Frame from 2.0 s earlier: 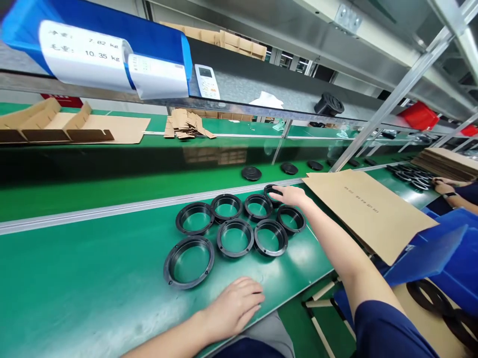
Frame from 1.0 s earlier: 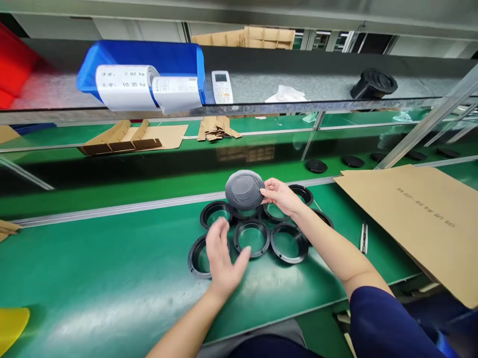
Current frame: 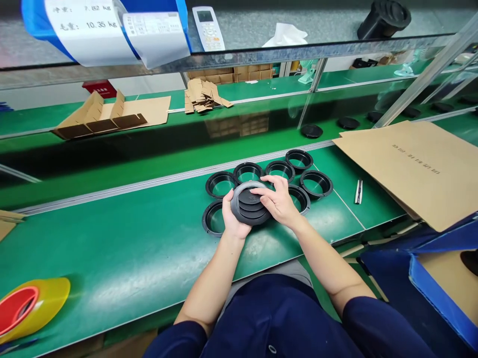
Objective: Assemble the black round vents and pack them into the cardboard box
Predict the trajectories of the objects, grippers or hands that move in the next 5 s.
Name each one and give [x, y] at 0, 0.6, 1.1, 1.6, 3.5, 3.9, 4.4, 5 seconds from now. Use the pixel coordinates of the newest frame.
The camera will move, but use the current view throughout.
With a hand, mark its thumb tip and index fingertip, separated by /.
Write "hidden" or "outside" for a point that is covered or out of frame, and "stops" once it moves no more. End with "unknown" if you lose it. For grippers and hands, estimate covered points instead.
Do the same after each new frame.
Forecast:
black round louvered vent: [251, 203] [258, 204] [268, 210] [293, 207] [305, 207] stops
black round louvered vent: [311, 130] [311, 130] [311, 130] [311, 130] [285, 122] [250, 193] [259, 205] [269, 210]
left hand: [233, 190]/[248, 186] [239, 187]/[258, 186] [254, 191]/[270, 193] [274, 201]/[284, 201] unknown
right hand: [261, 197]/[251, 193] [285, 189]/[266, 193] [262, 241]/[263, 202] [281, 231]/[288, 186] [288, 122]/[290, 125] [263, 203]/[259, 210] [278, 221]/[269, 204] [283, 206]/[269, 202]

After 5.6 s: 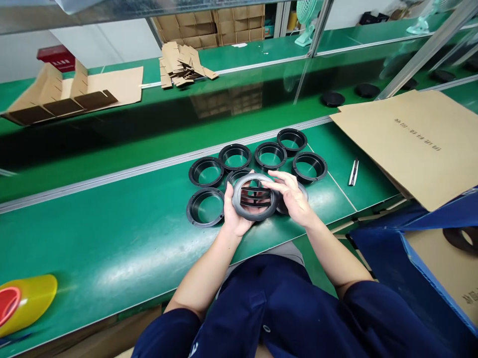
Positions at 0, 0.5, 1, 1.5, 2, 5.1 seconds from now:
black round louvered vent: [255, 197] [260, 198] [263, 201] [256, 198] [297, 163] outside
black plastic flange ring: [309, 166] [309, 166] [309, 166] [309, 166] hidden outside
left hand: [231, 179]/[253, 172] [237, 182]/[259, 178] [240, 184]/[260, 177] [232, 182]/[257, 180] [243, 188]/[263, 176] outside
right hand: [285, 193]/[262, 183] [252, 233]/[248, 185] [273, 201]/[261, 193] [266, 217]/[255, 192] [281, 187]/[291, 152] outside

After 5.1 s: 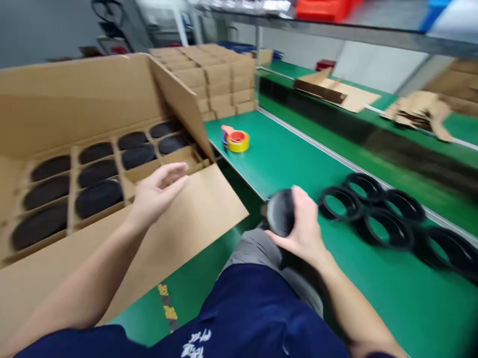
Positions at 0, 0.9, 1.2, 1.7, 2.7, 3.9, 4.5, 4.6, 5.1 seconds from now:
black round louvered vent: [282, 213] [283, 217] [276, 226] [179, 166] hidden hidden hidden hidden hidden
black plastic flange ring: [272, 215] [281, 227] [278, 234] [185, 172] hidden hidden hidden hidden hidden
left hand: [195, 182]/[192, 168] [275, 221]/[275, 193] [270, 257]/[287, 215] [199, 185]/[188, 155] unknown
right hand: [263, 233]/[290, 189] [289, 227]/[295, 201] [279, 231]/[285, 209] [267, 226]/[263, 208] [386, 245]/[372, 238] outside outside/[474, 285] outside outside/[463, 281]

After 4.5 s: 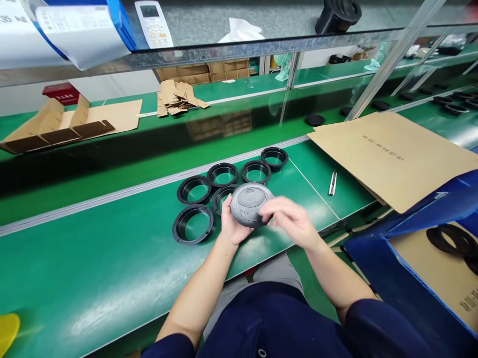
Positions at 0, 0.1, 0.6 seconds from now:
black round louvered vent: [251, 204] [255, 207] [262, 211]
left hand: [233, 194]/[257, 190] [235, 194]/[259, 191] [244, 195]/[267, 194]
right hand: [267, 216]/[256, 218] [271, 205]/[260, 200] [276, 201]/[261, 203]

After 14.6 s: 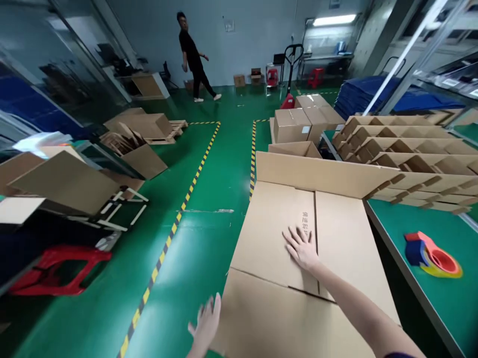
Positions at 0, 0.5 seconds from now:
large cardboard box: [306, 249] [305, 226]

